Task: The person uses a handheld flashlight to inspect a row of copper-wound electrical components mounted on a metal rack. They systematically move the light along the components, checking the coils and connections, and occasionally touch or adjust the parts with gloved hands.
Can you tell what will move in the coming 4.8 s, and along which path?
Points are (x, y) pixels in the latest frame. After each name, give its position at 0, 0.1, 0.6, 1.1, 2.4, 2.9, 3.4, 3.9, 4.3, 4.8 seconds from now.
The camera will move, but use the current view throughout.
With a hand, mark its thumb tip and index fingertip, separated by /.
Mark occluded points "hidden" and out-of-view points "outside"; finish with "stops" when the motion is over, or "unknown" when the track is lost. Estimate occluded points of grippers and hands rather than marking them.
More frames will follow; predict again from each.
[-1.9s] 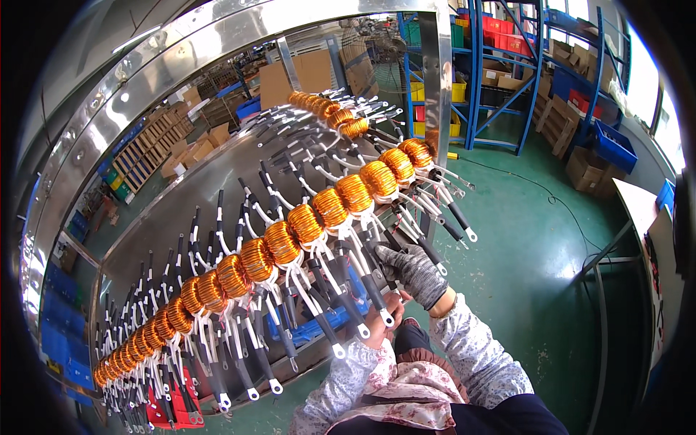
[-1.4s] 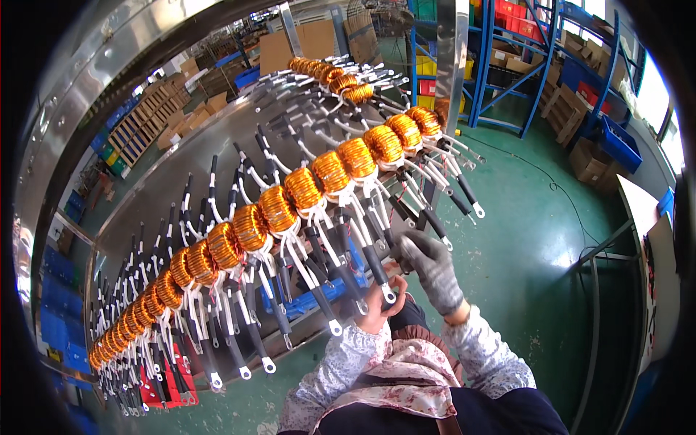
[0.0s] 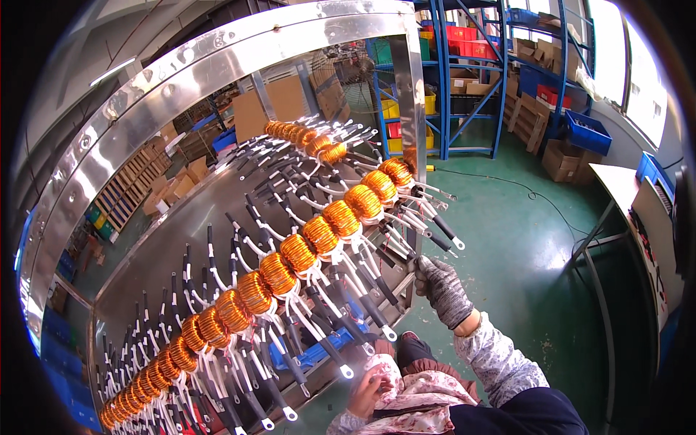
black plastic bin: hidden hidden hidden hidden hidden (252, 401) (278, 394) (261, 396) (269, 397) (267, 391)
black sleeve tube: (413, 262) (408, 261) (408, 259) (399, 236) hidden hidden hidden hidden hidden hidden
left hand: (377, 379)/(379, 367) (370, 390)/(369, 378) (373, 388)/(369, 385) (373, 387)/(372, 383) (287, 398)/(273, 394) (323, 386)/(323, 387) (302, 376)/(295, 372) (304, 398)/(295, 386) (292, 417)/(276, 403) (288, 401)/(273, 392)
right hand: (423, 257)/(410, 266) (420, 257)/(408, 265) (421, 253)/(410, 265) (412, 235)/(401, 254) (389, 350)/(385, 351) (396, 345)/(393, 349) (415, 348)/(414, 352) (378, 361)/(375, 367) (377, 364)/(376, 370) (402, 358)/(398, 363)

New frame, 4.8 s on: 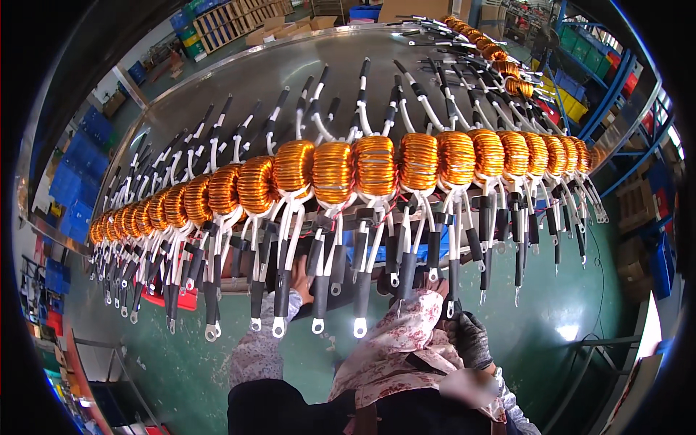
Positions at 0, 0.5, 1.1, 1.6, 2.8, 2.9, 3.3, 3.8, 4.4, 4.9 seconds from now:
bunch of black sleeves: hidden hidden hidden hidden (398, 302) (411, 308) (439, 318) (441, 328) (418, 318) (418, 319)
black plastic bin: (310, 266) (329, 272) (335, 271) (321, 265) (363, 317) stops
black sleeve tube: hidden (505, 317) (577, 249) (583, 229) (570, 210) (570, 210) hidden hidden hidden hidden
black sleeve tube: hidden hidden hidden hidden hidden hidden hidden (548, 318) (583, 223) (592, 203)
left hand: (310, 281)/(300, 264) (323, 280)/(312, 269) (312, 255)/(310, 251) (298, 256)/(301, 253) (414, 293)/(415, 310) (432, 300)/(429, 313) (456, 323)/(456, 326) (457, 331)/(449, 341) (431, 318)/(422, 331) (431, 321)/(423, 334)
right hand: (463, 317)/(455, 318) (515, 315)/(502, 315) (582, 256)/(574, 249) (577, 239)/(581, 232) (571, 220)/(578, 212) (569, 221)/(577, 212) (482, 330)/(495, 315) (563, 321)/(548, 317) (586, 226)/(578, 224) (593, 198)/(585, 199)

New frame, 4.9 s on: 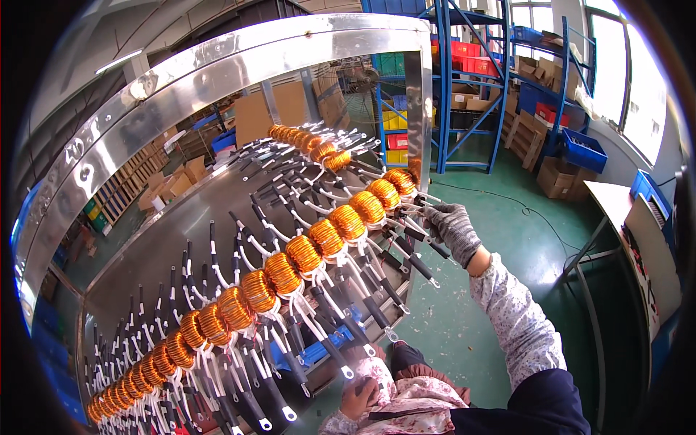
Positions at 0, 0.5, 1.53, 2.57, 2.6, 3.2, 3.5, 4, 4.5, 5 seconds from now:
left hand: (373, 382)/(376, 394) (372, 385)/(376, 396) (369, 387)/(374, 399) (375, 384)/(380, 395) (376, 383)/(381, 394) (374, 385)/(380, 396) (371, 384)/(376, 395) (349, 374)/(362, 385) (371, 368)/(383, 378) (366, 378)/(376, 396)
right hand: (425, 207)/(421, 213) (414, 210)/(409, 207) (421, 218)/(419, 230) (422, 223)/(425, 215) (422, 222)/(426, 215) (432, 207)/(425, 219) (428, 216)/(423, 218) (427, 255)/(428, 238) (392, 377)/(395, 373) (469, 255)/(455, 257)

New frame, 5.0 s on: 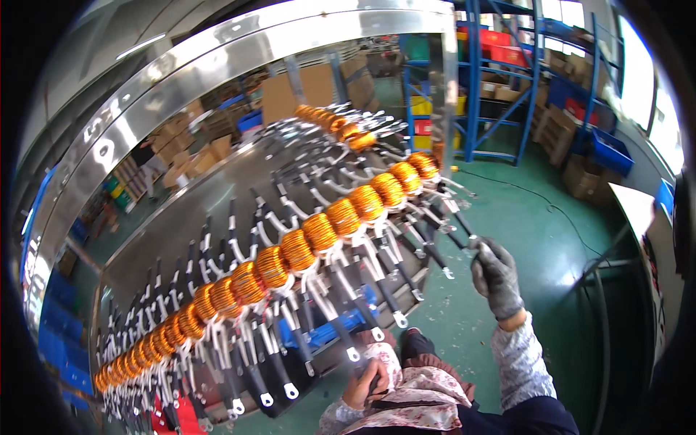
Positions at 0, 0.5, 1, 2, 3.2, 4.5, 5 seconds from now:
bunch of black sleeves: (370, 378) (365, 380) (364, 380) (364, 380) (387, 372) (366, 377) (364, 378)
black sleeve tube: (475, 244) (462, 220) (459, 214) (449, 201) hidden hidden hidden
left hand: (372, 363)/(381, 382) (366, 365)/(371, 386) (366, 365)/(374, 385) (365, 365)/(374, 384) (385, 354)/(398, 381) (362, 361)/(373, 384) (360, 361)/(371, 382)
right hand: (486, 246)/(472, 246) (471, 214)/(468, 215) (464, 212)/(467, 208) (446, 208)/(454, 191) (399, 358)/(399, 339) (473, 204)/(476, 195) (465, 202)/(470, 189)

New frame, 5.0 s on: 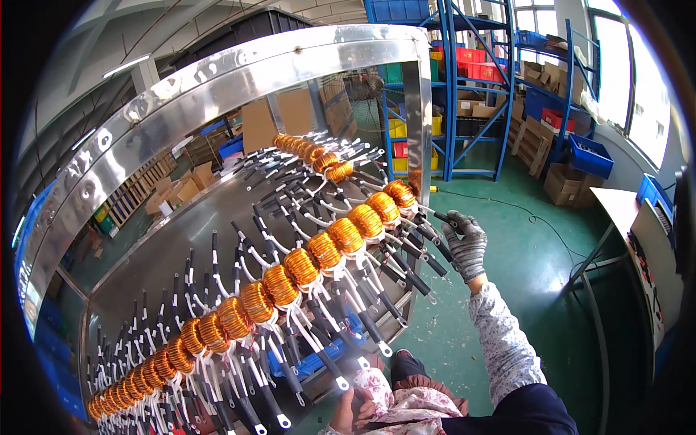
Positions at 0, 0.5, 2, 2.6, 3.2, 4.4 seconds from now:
bunch of black sleeves: (357, 403) (352, 393) (373, 407) (376, 412) (373, 409) hidden
black sleeve tube: hidden hidden (461, 270) (438, 241) (428, 224) hidden
left hand: (351, 388)/(364, 407) (341, 371)/(359, 384) (380, 401)/(385, 409) (386, 406)/(389, 416) (382, 401)/(384, 413) (455, 400)/(450, 414)
right hand: (446, 227)/(450, 214) (407, 372)/(410, 356) (476, 263)/(467, 261) (448, 235)/(438, 246) (434, 217)/(427, 220) (442, 405)/(431, 398)

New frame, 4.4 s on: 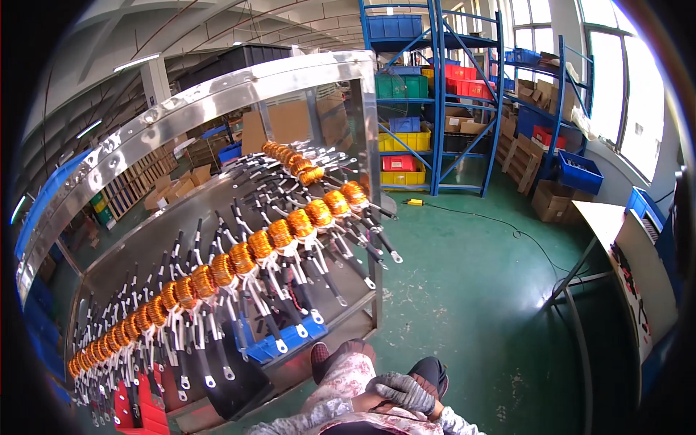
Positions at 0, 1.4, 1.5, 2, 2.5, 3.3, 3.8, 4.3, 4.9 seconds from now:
bunch of black sleeves: hidden (474, 257) (470, 252) (476, 208) (448, 205) (401, 203) (377, 197) (375, 198) (371, 197)
black sleeve tube: hidden hidden hidden (484, 178) (438, 167) (357, 166) (351, 172) (341, 176) (338, 184)
left hand: (399, 391)/(394, 405) (472, 248)/(478, 256) (470, 246)/(476, 251) (476, 202)/(482, 207) (462, 190)/(468, 195) (400, 198)/(409, 198) (372, 195)/(378, 192) stops
right hand: (380, 391)/(372, 383) (480, 247)/(475, 243) (473, 245)/(469, 246) (486, 181)/(481, 188) (439, 168)/(437, 177) (358, 169)/(355, 173) (353, 175)/(349, 180) (343, 179)/(339, 185) (343, 188)/(342, 195)

